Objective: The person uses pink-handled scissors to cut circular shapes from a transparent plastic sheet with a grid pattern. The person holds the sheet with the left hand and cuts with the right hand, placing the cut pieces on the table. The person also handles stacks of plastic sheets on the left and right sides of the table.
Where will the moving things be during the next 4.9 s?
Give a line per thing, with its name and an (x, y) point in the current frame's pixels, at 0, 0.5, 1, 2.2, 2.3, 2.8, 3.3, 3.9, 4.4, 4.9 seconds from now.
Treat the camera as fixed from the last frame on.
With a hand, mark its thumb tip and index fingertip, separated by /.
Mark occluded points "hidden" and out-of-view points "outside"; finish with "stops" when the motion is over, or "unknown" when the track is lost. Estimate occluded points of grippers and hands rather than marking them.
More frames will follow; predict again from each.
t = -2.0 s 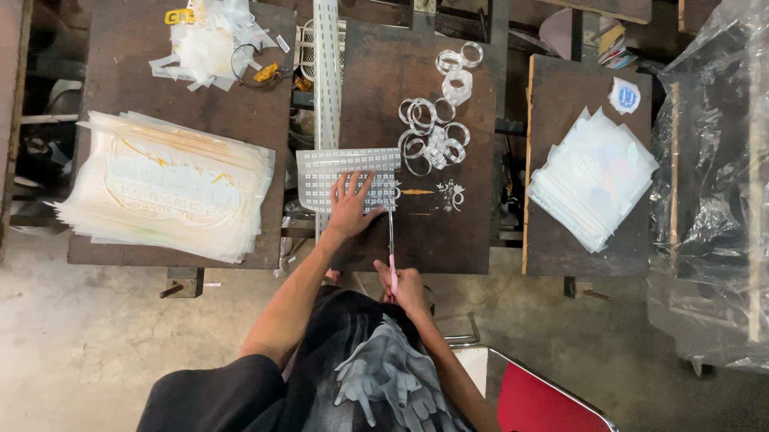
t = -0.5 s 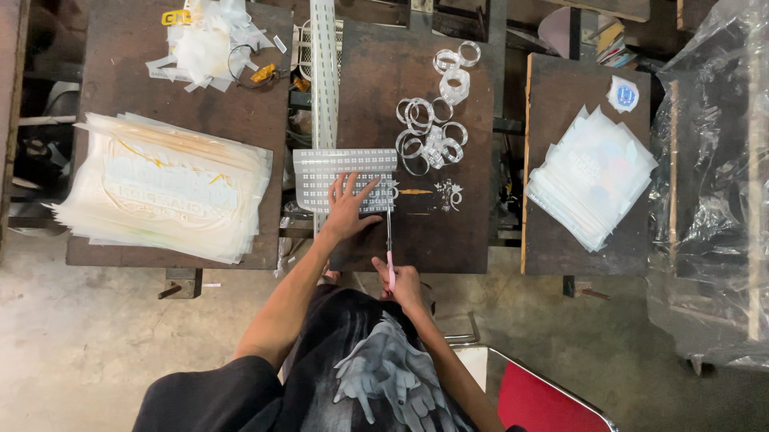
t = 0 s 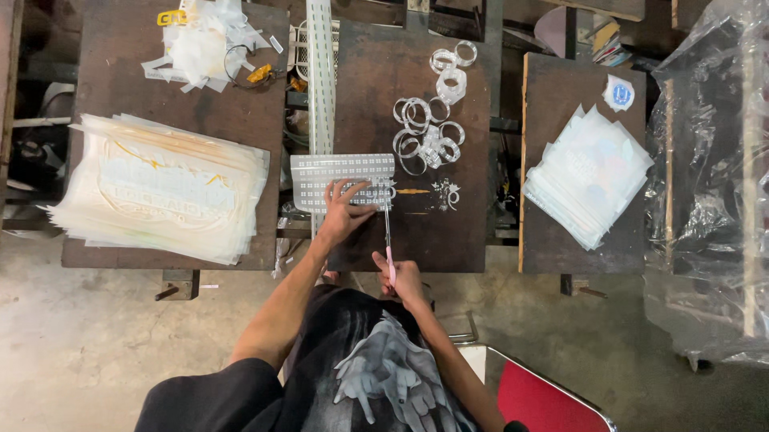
pink-handled scissors: (388, 247) (388, 246) (388, 244) (390, 239) (390, 239) (387, 237) (389, 236) (388, 230) stops
left hand: (375, 213)/(377, 209) (375, 212)/(377, 209) (374, 214)/(377, 210) (375, 213)/(378, 208) (375, 213)/(378, 208) (375, 212)/(377, 208) (374, 212)/(378, 207) (375, 212)/(377, 205) (375, 211)/(377, 205) (365, 199)/(364, 163)
right hand: (370, 255)/(384, 279) (369, 255)/(382, 279) (367, 250)/(380, 276) (371, 246)/(385, 268) (370, 246)/(385, 268) (367, 244)/(375, 264) (371, 244)/(381, 266) (367, 237)/(380, 259) stops

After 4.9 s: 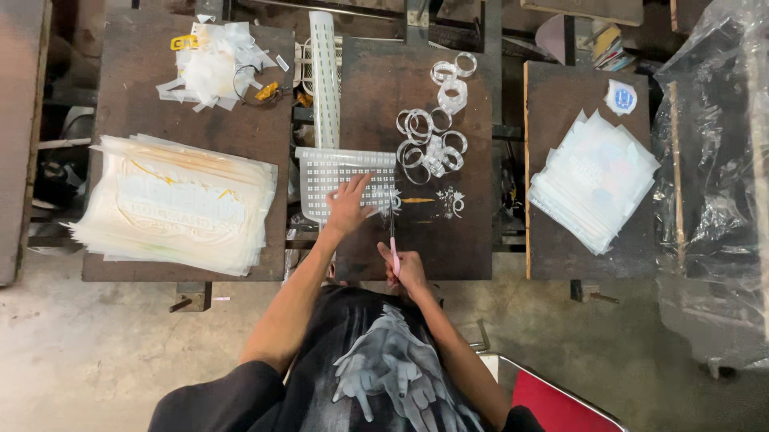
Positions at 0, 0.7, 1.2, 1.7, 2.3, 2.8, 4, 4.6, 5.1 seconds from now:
pink-handled scissors: (393, 239) (393, 230) (393, 225) (393, 223) (394, 225) (395, 227) (393, 221) (393, 214) (393, 210)
right hand: (375, 246)/(387, 269) (376, 238)/(387, 261) (375, 235)/(387, 258) (375, 231)/(387, 254) (375, 234)/(390, 257) (375, 238)/(390, 259) (373, 229)/(386, 251) (373, 221)/(386, 244) (376, 217)/(388, 239)

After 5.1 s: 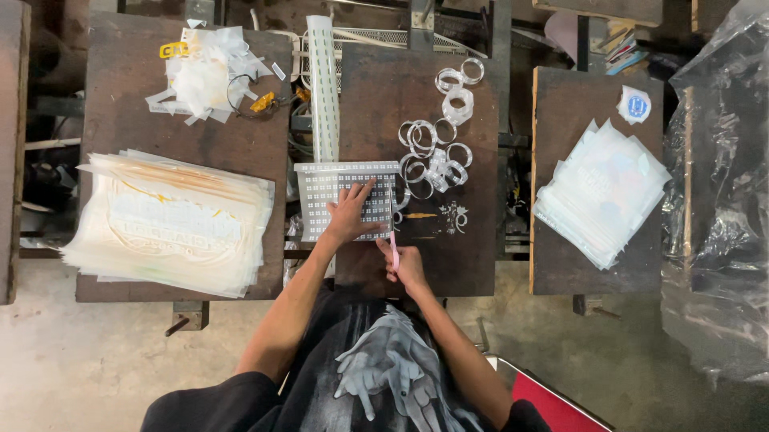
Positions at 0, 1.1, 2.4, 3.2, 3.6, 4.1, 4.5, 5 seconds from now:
pink-handled scissors: (393, 232) (389, 226) (393, 216) (393, 211) (392, 208) (393, 205) (392, 201) (393, 197)
transparent grid-patterned plastic sheet: (346, 200) (346, 199) (347, 188) stops
left hand: (382, 229)/(374, 179) (380, 229)/(375, 179) (380, 216)/(376, 159) (378, 214)/(376, 157) stops
right hand: (375, 240)/(388, 262) (371, 234)/(381, 254) (378, 226)/(390, 246) (378, 224)/(392, 242) (377, 219)/(389, 239) (377, 216)/(391, 237) (376, 210)/(388, 232) (375, 206)/(387, 226)

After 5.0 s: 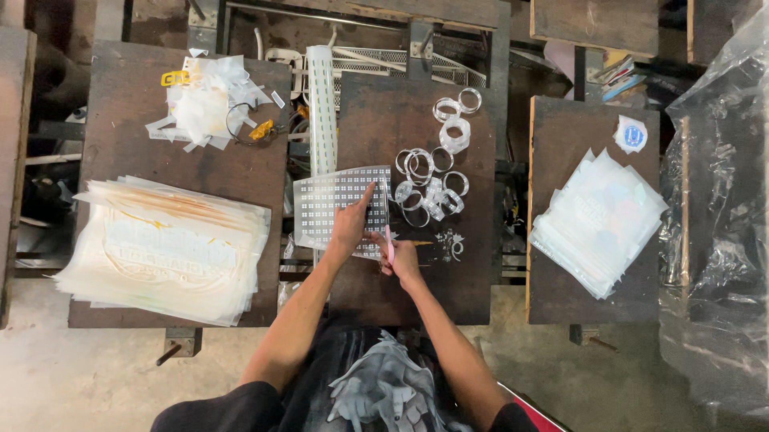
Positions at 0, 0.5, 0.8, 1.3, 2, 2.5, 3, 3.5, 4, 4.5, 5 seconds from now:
pink-handled scissors: (388, 227) (387, 224) (388, 218) (387, 217) (407, 210) (426, 261) (417, 302) (413, 315) (404, 326) (390, 320) (387, 317)
transparent grid-patterned plastic sheet: (342, 212) (343, 212) (342, 213) (343, 213) (340, 217) (339, 220) (341, 227) (345, 230) (342, 233) (342, 236) (340, 239)
left hand: (369, 240)/(373, 184) (368, 240)/(372, 185) (368, 241)/(373, 185) (369, 241)/(372, 184) (377, 243)/(371, 194) (377, 244)/(375, 209) (399, 249)/(382, 205) (383, 256)/(378, 226) (378, 259)/(371, 228) (379, 263)/(372, 231) (381, 265)/(372, 232)
right hand: (370, 235)/(382, 255) (367, 230)/(380, 253) (370, 226)/(378, 245) (371, 224)/(376, 241) (395, 225)/(407, 242) (404, 276)/(427, 300) (396, 320)/(413, 345) (396, 325)/(409, 351) (386, 331)/(397, 358) (371, 330)/(384, 355) (368, 328)/(381, 354)

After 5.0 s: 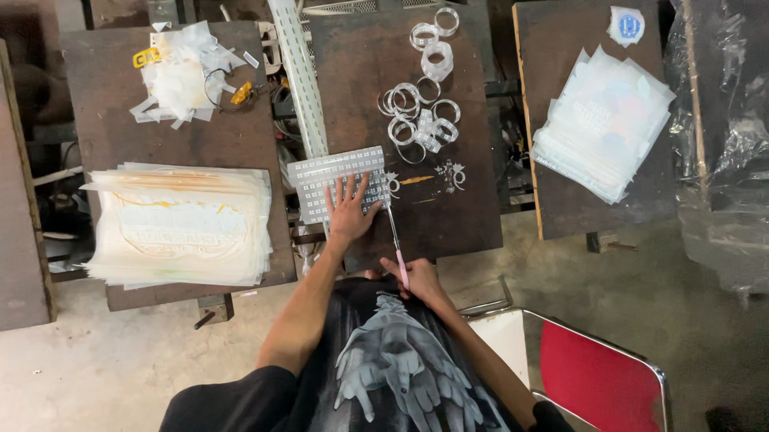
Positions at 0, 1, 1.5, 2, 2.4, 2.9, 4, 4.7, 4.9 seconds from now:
left hand: (383, 203)/(368, 172) (382, 202)/(367, 172) (381, 201)/(367, 172) (381, 201)/(367, 172) (382, 202)/(367, 172) (377, 198)/(367, 172) (378, 200)/(368, 173) (377, 208)/(378, 204) (376, 209)/(381, 203)

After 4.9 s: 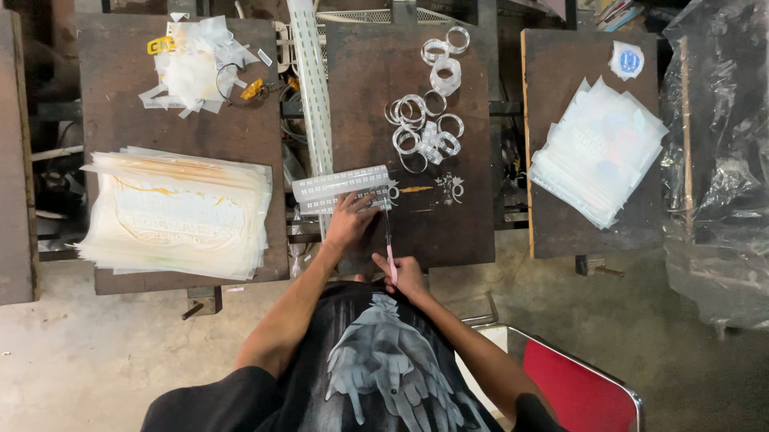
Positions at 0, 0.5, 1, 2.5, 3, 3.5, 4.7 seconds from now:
pink-handled scissors: (389, 246) (392, 246) (391, 246) (390, 238) (390, 237) (388, 235) (387, 226)
left hand: (374, 214)/(380, 209) (373, 214)/(379, 209) (375, 213)/(380, 209) (374, 216)/(380, 211) (375, 206)/(376, 198) (368, 211)/(365, 166) (367, 209)/(364, 165)
right hand: (372, 257)/(387, 277) (375, 258)/(391, 277) (373, 259)/(387, 277) (372, 249)/(389, 268) (372, 248)/(388, 267) (370, 247)/(386, 265) (370, 236)/(384, 257)

